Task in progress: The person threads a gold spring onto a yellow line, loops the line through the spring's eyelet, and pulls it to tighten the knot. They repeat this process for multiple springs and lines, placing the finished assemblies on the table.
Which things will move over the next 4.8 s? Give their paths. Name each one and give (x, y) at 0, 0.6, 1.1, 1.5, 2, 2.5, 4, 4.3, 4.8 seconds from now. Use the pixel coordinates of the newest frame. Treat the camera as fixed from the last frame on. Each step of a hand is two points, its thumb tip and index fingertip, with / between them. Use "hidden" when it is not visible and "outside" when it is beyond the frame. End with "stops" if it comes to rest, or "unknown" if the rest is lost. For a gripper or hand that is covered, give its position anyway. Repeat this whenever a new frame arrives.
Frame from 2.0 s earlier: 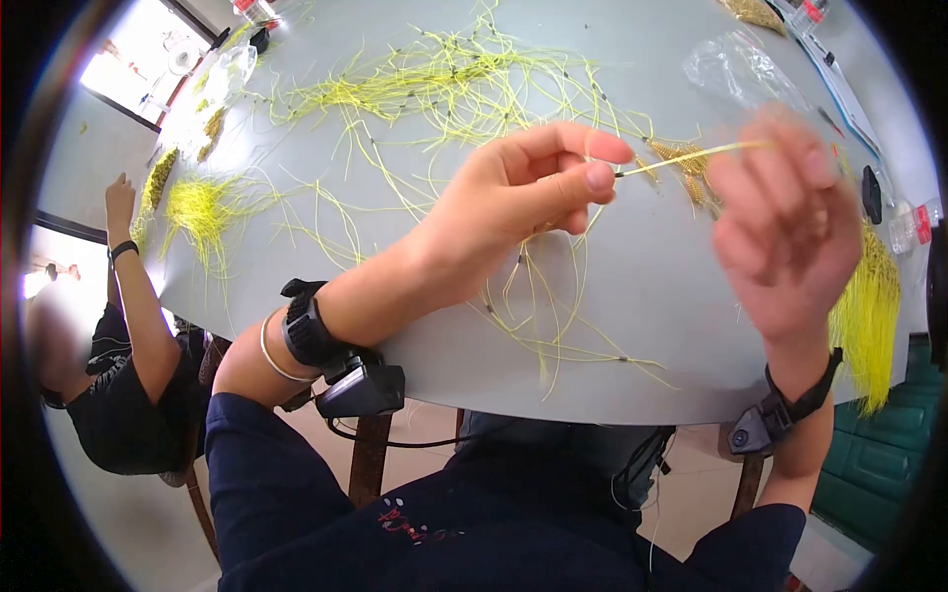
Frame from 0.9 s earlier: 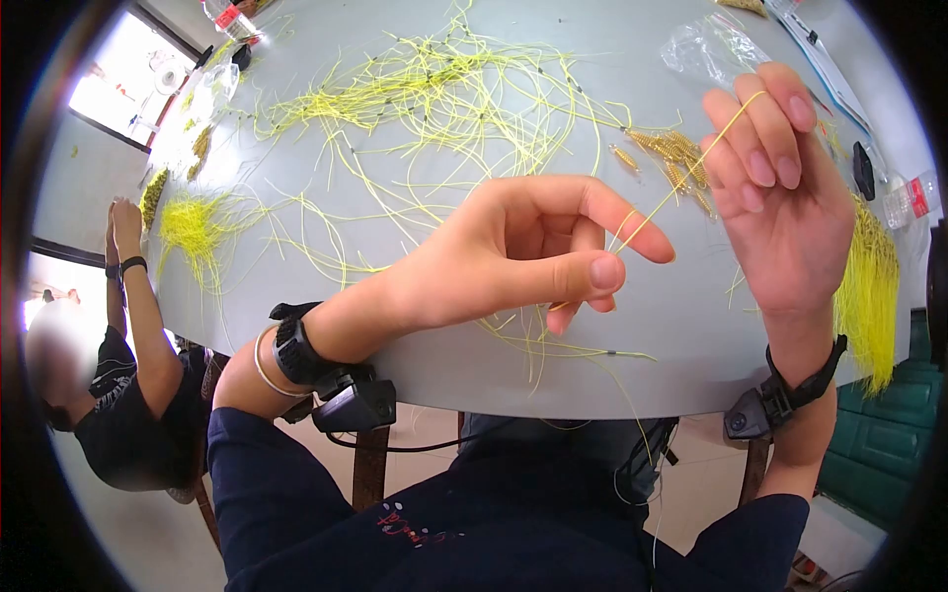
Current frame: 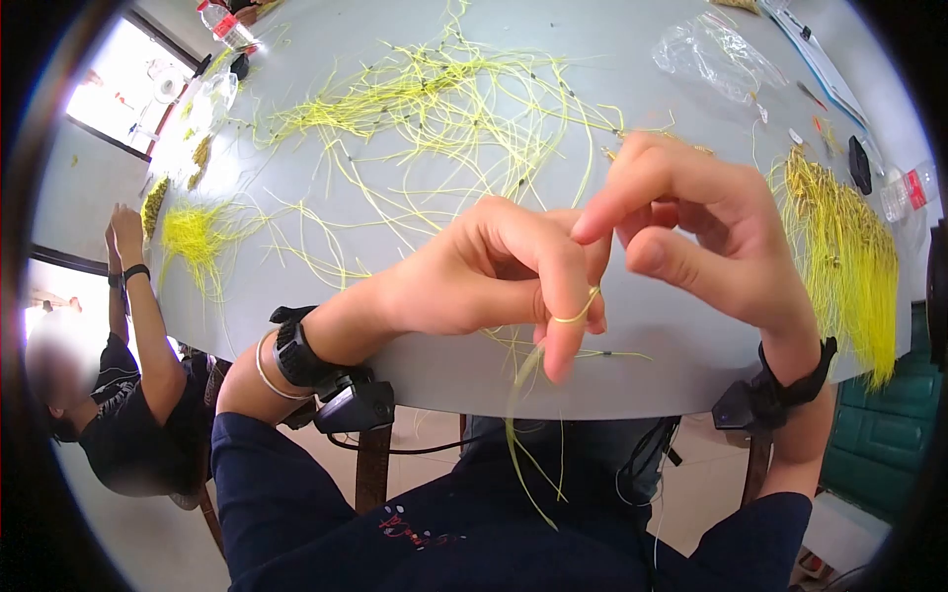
gold spring: hidden hidden hidden hidden hidden (532, 228) (582, 210) (610, 265) (606, 238)
yellow line with dark bead: (575, 317) (584, 287) (654, 245) (658, 230) (642, 276) (693, 173) (621, 223) (642, 239) (620, 238)
left hand: (580, 322)/(549, 361) (591, 297)/(548, 343) (598, 302)/(570, 260) (612, 310)/(625, 236) (611, 299)/(607, 327) (598, 221)/(569, 268) (585, 219)/(570, 222) (603, 275)/(588, 263) (597, 287)/(602, 249)
right hand: (658, 237)/(602, 205) (597, 267)/(608, 250) (756, 155)/(741, 176) (789, 91)/(788, 86) (735, 113)/(718, 121) (804, 89)/(770, 72) (618, 194)/(613, 186) (617, 162)/(613, 156) (637, 128)/(642, 121)

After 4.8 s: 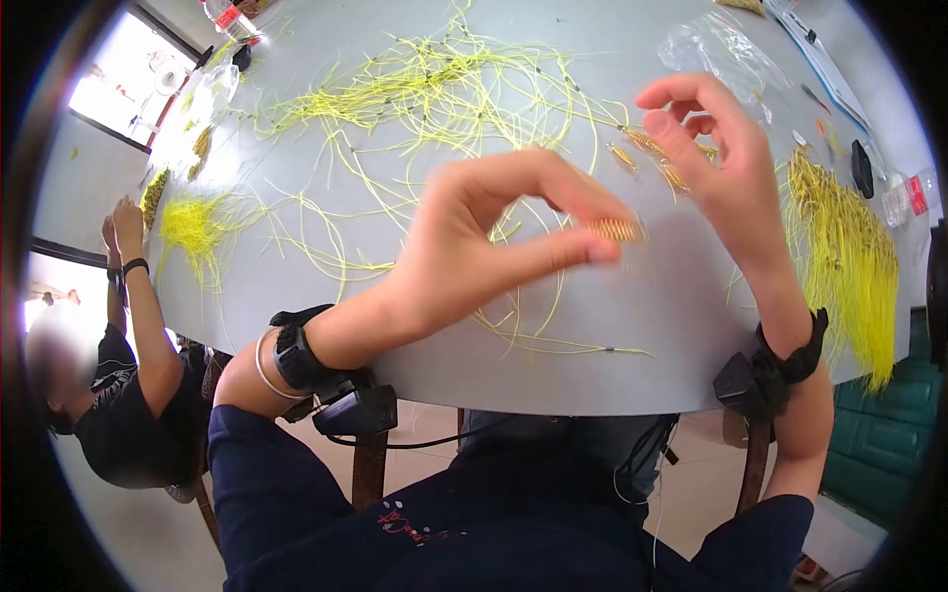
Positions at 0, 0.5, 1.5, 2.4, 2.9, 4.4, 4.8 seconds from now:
gold spring: (615, 229) (583, 171) hidden (471, 116) (518, 134) hidden (695, 89)
yellow line with dark bead: (628, 232) (607, 231) (621, 274) (481, 194) (500, 217) (551, 262) (639, 147)
yellow line with dark bead: (607, 349) (607, 349) (607, 349) (568, 349) (630, 131) (596, 197) (633, 161)
left hand: (606, 279)/(611, 241) (574, 190)/(576, 163) (587, 178)/(596, 213) (452, 86)/(499, 118) (499, 97)/(543, 146) (594, 183)/(596, 202) (603, 219)/(606, 235)
right hand: (646, 123)/(650, 116) (619, 175)/(622, 173) (619, 181)/(617, 178) (615, 343)/(619, 330) (681, 110)/(636, 97) (610, 184)/(623, 175) (742, 77)/(738, 74)

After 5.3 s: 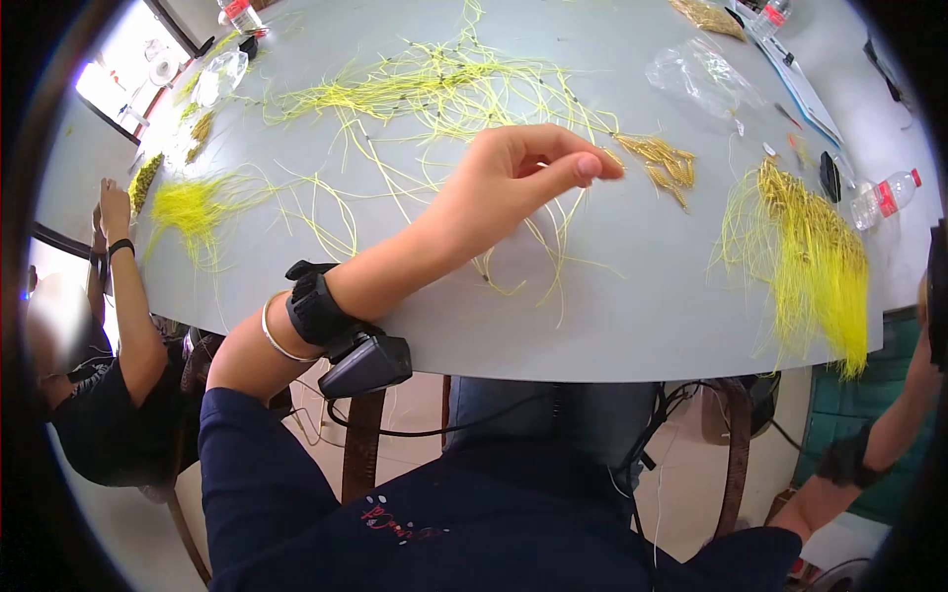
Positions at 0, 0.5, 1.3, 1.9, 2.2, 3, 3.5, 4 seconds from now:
gold spring: (613, 157) (613, 157) (613, 157) (613, 157) (612, 155) (605, 143) (539, 126) (578, 133)
yellow line with dark bead: hidden hidden hidden (634, 185) (646, 237) (653, 246) (615, 220) (612, 219)
left hand: (600, 171)/(608, 177) (569, 131)/(594, 146) (563, 116)/(563, 189) (609, 183)/(595, 241) (592, 387)/(565, 409) (581, 155)/(576, 138) (569, 138)/(563, 131) (568, 136)/(573, 123)

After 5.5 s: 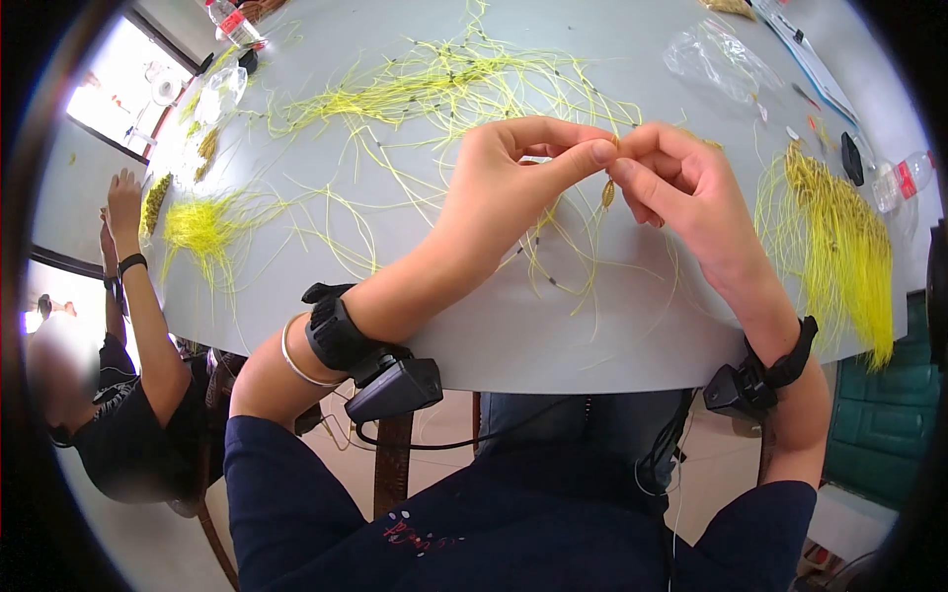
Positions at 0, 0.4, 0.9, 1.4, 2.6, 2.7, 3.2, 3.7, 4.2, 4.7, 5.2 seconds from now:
gold spring: (609, 192) (611, 181) (617, 176) (646, 148) (625, 145) (632, 159) (629, 173) (629, 172) (629, 171) (647, 180) (631, 157)
yellow line with dark bead: (667, 244) (676, 260) (597, 144) (612, 135) (601, 136) (610, 149) (613, 158) (639, 168) (638, 158) (652, 153) (653, 157)
left hand: (605, 153)/(595, 152) (606, 147)/(608, 156) (566, 97)/(582, 122) (633, 158)/(595, 174) (629, 162)/(592, 170) (633, 167)/(595, 173) (643, 186)/(605, 189) (628, 171)/(595, 190) (643, 191)/(605, 180) (649, 205)/(619, 204) (611, 145)/(602, 166)
right hand: (619, 169)/(614, 171) (633, 151)/(628, 156) (636, 157)/(631, 160) (698, 117)/(679, 108) (664, 148)/(647, 145) (655, 165)/(644, 152) (653, 168)/(654, 156) (669, 169)/(676, 165) (654, 180)/(639, 143) (664, 177)/(672, 177) (681, 163)/(694, 156)

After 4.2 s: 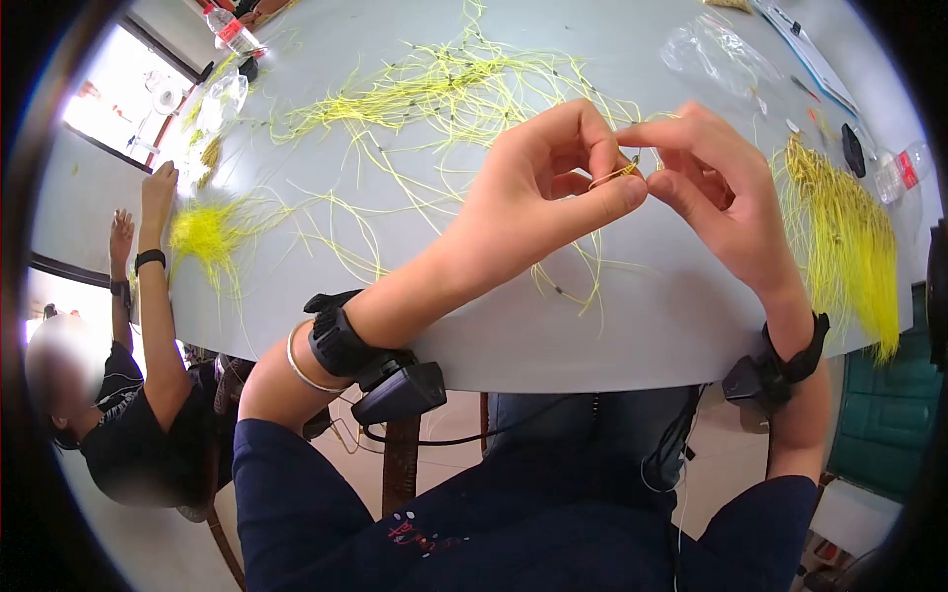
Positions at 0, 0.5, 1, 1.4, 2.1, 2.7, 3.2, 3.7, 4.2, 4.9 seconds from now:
gold spring: (625, 170) (644, 179) (626, 156) (600, 153) hidden hidden hidden hidden hidden hidden
yellow line with dark bead: (634, 157) (648, 151) (649, 155) (619, 148) (661, 184) (618, 214) (628, 190) (675, 145) (657, 161) (630, 186)
left hand: (639, 189)/(601, 180) (645, 203)/(616, 203) (606, 145)/(598, 166) (518, 73)/(560, 94) (639, 170)/(644, 114) (613, 183)/(620, 189) (622, 173)/(631, 185) (627, 176)/(632, 152) (648, 221)/(647, 194) (620, 200)/(591, 196)
right hand: (651, 178)/(635, 142) (662, 175)/(669, 175) (678, 160)/(690, 152) (656, 191)/(660, 187) (696, 172)/(696, 171) (665, 168)/(643, 157) (647, 176)/(629, 170) (777, 109)/(762, 110) (741, 111)/(718, 109) (656, 188)/(641, 173)

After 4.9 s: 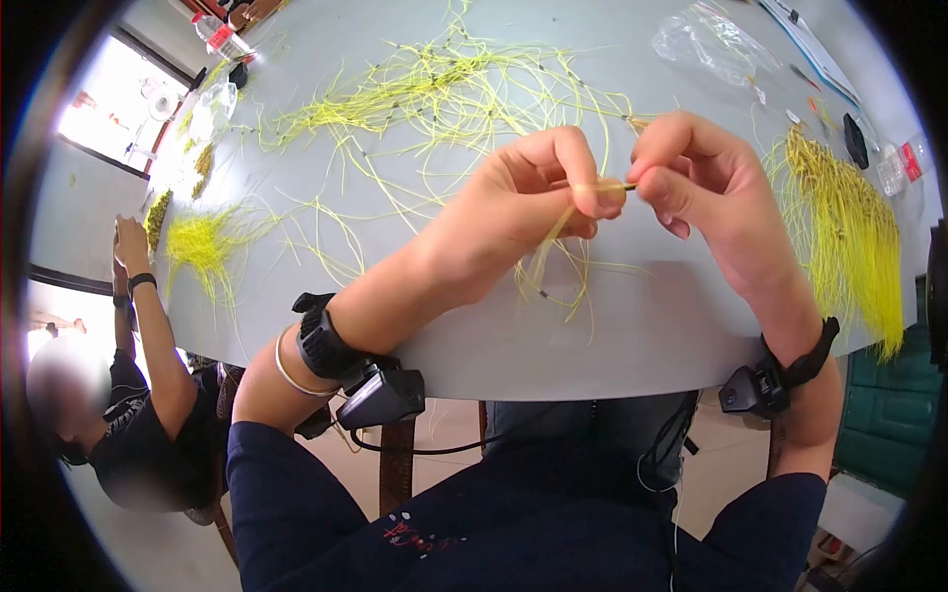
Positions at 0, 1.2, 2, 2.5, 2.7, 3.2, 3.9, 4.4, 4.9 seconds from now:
gold spring: hidden hidden hidden hidden hidden hidden (506, 498) (538, 365) (562, 219)
yellow line with dark bead: (613, 188) (735, 199) (708, 169) (640, 181) (637, 183) (639, 204) (559, 515) (461, 107) (484, 165)
yellow line with dark bead: (544, 295) (544, 295) (544, 295) (544, 295) (544, 295) (544, 295) (544, 295) (544, 295) (549, 314)
left hand: (603, 204)/(570, 201) (648, 325)/(669, 276) (640, 203)/(638, 244) (619, 172)/(614, 184) (618, 175)/(608, 183) (631, 202)/(613, 200) (474, 532)/(499, 532) (416, 18)/(449, 24) (477, 67)/(492, 101)
right hand: (641, 190)/(626, 173) (816, 86)/(813, 83) (834, 85)/(813, 57) (659, 182)/(652, 171) (659, 181)/(659, 174) (657, 184)/(653, 183) (635, 182)/(632, 176) (571, 266)/(533, 269) (561, 283)/(543, 275)

